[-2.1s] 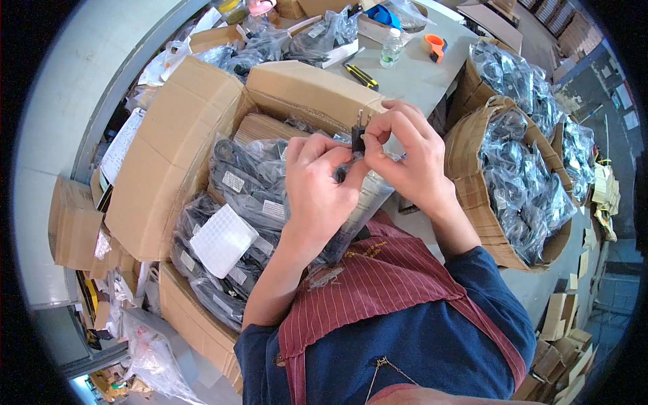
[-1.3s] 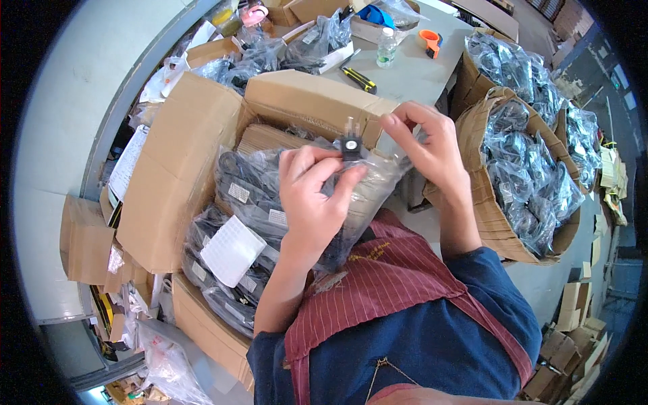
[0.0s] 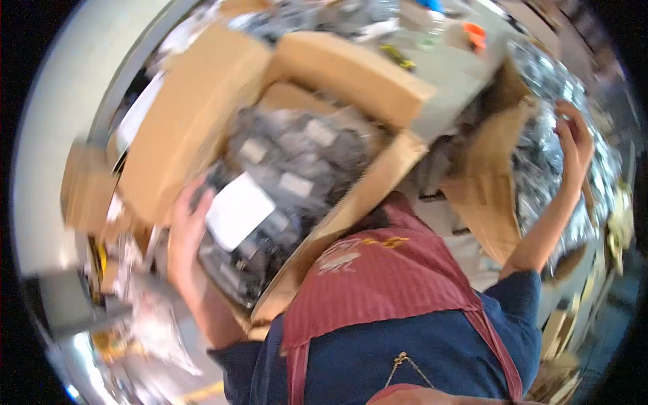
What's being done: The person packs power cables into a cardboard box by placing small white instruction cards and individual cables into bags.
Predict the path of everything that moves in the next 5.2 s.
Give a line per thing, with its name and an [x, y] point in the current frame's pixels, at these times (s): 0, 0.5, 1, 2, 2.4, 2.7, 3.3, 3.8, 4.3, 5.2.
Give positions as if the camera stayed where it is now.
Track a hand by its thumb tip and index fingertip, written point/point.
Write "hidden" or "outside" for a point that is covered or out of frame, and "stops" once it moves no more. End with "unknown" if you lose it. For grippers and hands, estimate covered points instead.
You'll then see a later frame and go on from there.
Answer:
white sticker sheet: [239, 211] [239, 216] [254, 217] [222, 234] stops
bagged black power cable: [255, 142] [255, 142] [255, 142] [251, 144] [252, 155] [242, 156] [273, 127] [306, 199] [321, 225] [345, 219]
left hand: [209, 196]/[203, 181] [231, 212]/[214, 195] [245, 212]/[238, 209] [251, 147]/[254, 120] [243, 160]/[257, 120] [241, 171]/[233, 139] [192, 149]/[206, 139] [258, 190]/[254, 161] [308, 184]/[325, 201] [334, 182]/[325, 195]
right hand: [560, 119]/[559, 109] [332, 135]/[317, 127] [269, 182]/[262, 173] [342, 105]/[346, 102] [353, 107]/[356, 105] [355, 104]/[359, 103] [397, 72]/[382, 63] [328, 165]/[300, 65] [340, 162]/[301, 69] [345, 159]/[330, 131]

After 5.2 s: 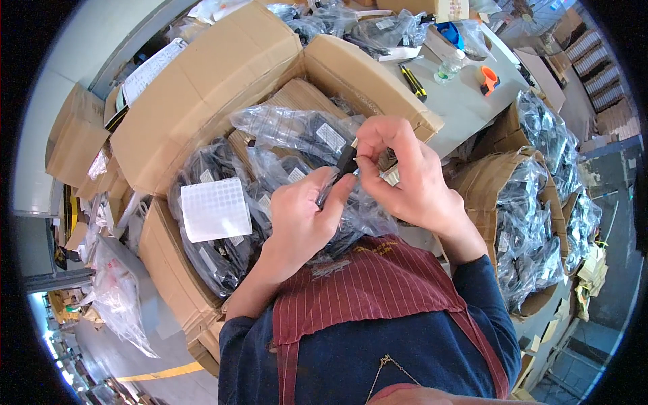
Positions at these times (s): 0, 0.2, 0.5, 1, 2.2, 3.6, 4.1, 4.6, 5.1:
bagged black power cable: [354, 218] [353, 217] [354, 215] [353, 222] [515, 164] hidden hidden hidden hidden
bagged black power cable: [302, 132] [302, 132] [302, 132] [302, 132] [302, 132] [342, 162] [326, 163] [338, 169] [339, 171]
left hand: [350, 181]/[336, 192] [349, 180]/[334, 193] [349, 180]/[333, 194] [351, 186]/[335, 199] [315, 146]/[318, 121] [323, 176]/[316, 158] [282, 119]/[288, 105] [329, 115]/[337, 119] [337, 119]/[340, 121]
right hand: [368, 162]/[366, 132] [366, 160]/[364, 135] [365, 162]/[364, 133] [364, 162]/[360, 139] [588, 181]/[605, 176] [301, 141]/[284, 108] [313, 129]/[316, 78] [351, 99]/[356, 90] [355, 104]/[359, 96]

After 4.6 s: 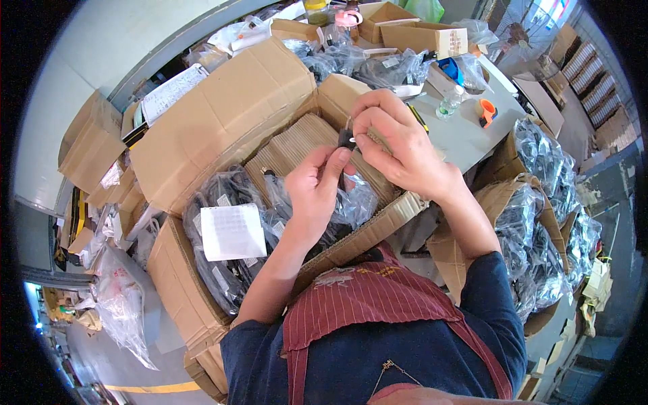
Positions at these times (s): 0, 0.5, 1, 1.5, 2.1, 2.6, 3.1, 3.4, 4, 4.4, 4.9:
white sticker sheet: [233, 232] [233, 232] [233, 232] [233, 232] [233, 232] [233, 232] [233, 232] [245, 240] [255, 242] [253, 245] [250, 235]
bagged black power cable: [349, 200] [349, 202] [350, 207] [344, 208] [531, 155] hidden hidden hidden hidden hidden hidden
left hand: [343, 152]/[350, 156] [350, 156]/[352, 158] [352, 163]/[353, 165] [344, 171]/[348, 162] [316, 178]/[324, 160] [247, 175]/[256, 164] [200, 213]/[189, 211] [213, 224]/[211, 220] [233, 214]/[232, 213] [233, 216]/[232, 213] [222, 210]/[221, 209]
right hand: [364, 140]/[368, 132] [366, 143]/[370, 136] [374, 141]/[385, 132] [363, 216]/[357, 203] [585, 153]/[579, 145] [568, 183]/[568, 182] [409, 151]/[405, 145] [309, 180]/[305, 178] [246, 208]/[241, 203] [248, 212]/[242, 207] [257, 206]/[251, 200]

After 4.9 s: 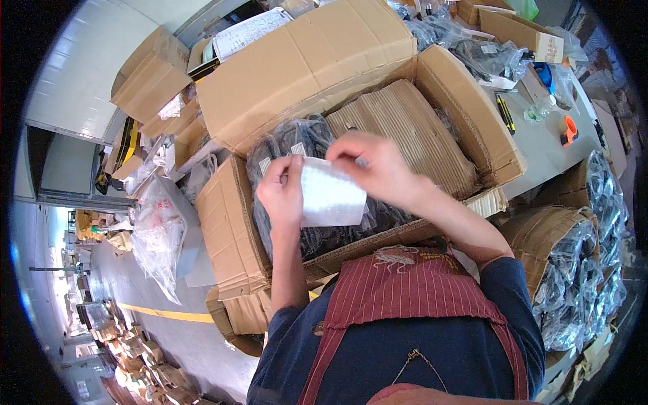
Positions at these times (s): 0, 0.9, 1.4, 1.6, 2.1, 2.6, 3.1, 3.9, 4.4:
white sticker sheet: [329, 194] [322, 183] stops
bagged black power cable: [385, 215] [393, 188] [398, 188] [409, 185] [420, 186] [420, 188] [433, 196] hidden hidden
left hand: [297, 158]/[296, 157] [385, 135]/[374, 132] [384, 139]/[371, 133] [402, 138]/[398, 127] [423, 146]/[420, 132] [424, 150]/[420, 134] [428, 160]/[423, 151] [361, 176]/[368, 172] [332, 177]/[331, 164]
right hand: [341, 163]/[337, 156] [434, 93]/[428, 89] [431, 105]/[427, 105] [432, 123]/[431, 121] [437, 127]/[439, 120] [443, 122]/[454, 123] [456, 180]/[466, 182] [605, 259]/[596, 263] [573, 199]/[564, 199]

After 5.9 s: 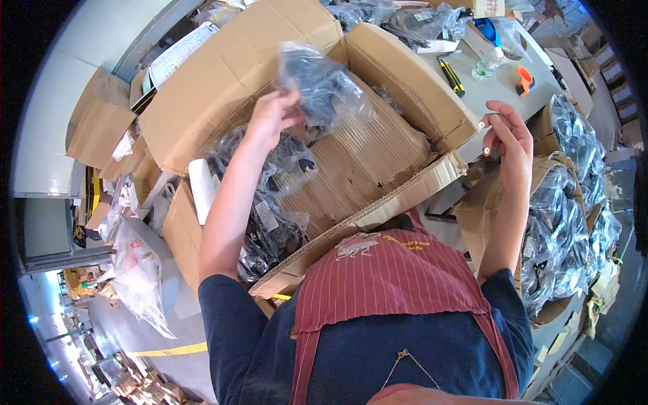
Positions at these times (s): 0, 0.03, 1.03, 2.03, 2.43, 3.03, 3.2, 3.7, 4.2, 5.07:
bagged black power cable: [319, 86] [324, 90] [344, 93] [375, 179] [380, 175] [383, 186] [381, 188] [378, 185] [379, 192] hidden
left hand: [290, 84]/[299, 89] [297, 91]/[303, 97] [340, 130]/[363, 122] [371, 83]/[373, 76] [370, 84]/[385, 81] [388, 90]/[410, 114] [389, 92]/[411, 113] [399, 106]/[422, 120] [412, 135]/[432, 119] [243, 160]/[248, 148]
right hand: [497, 117]/[489, 106] [497, 118]/[488, 108] [491, 126]/[486, 113] [452, 99]/[460, 59] [428, 83]/[435, 34] [414, 81]/[414, 42] [412, 82]/[413, 52] [423, 77]/[442, 47] [405, 189]/[396, 157] [626, 209]/[626, 212]

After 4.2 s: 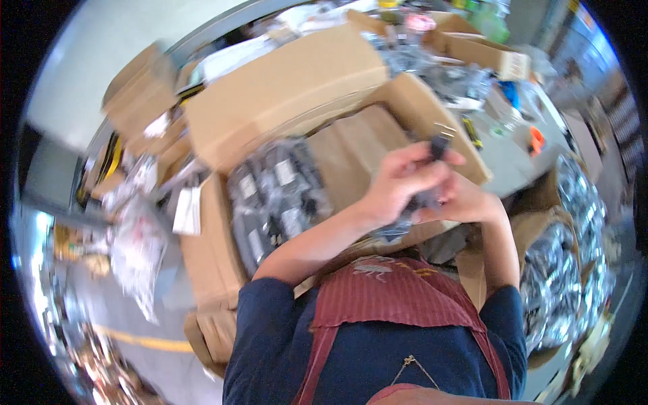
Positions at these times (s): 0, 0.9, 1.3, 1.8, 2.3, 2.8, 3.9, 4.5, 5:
bagged black power cable: [292, 174] [292, 174] [296, 171] [359, 182] [389, 212] [391, 218] [380, 227] [383, 228] [377, 234]
left hand: [439, 168]/[455, 158] [281, 169]/[288, 160] [299, 189]/[322, 179] [361, 155]/[372, 152] [405, 175]/[415, 163] [390, 170]/[407, 175] [383, 175]/[383, 188] [387, 177]/[392, 184] [395, 188]/[393, 204]
right hand: [423, 218]/[418, 190] [620, 255]/[621, 258] [566, 237]/[566, 230] [473, 190]/[467, 166] [431, 155]/[428, 117] [397, 171]/[397, 150] [406, 164]/[410, 139] [390, 176]/[390, 145] [410, 147]/[415, 115]

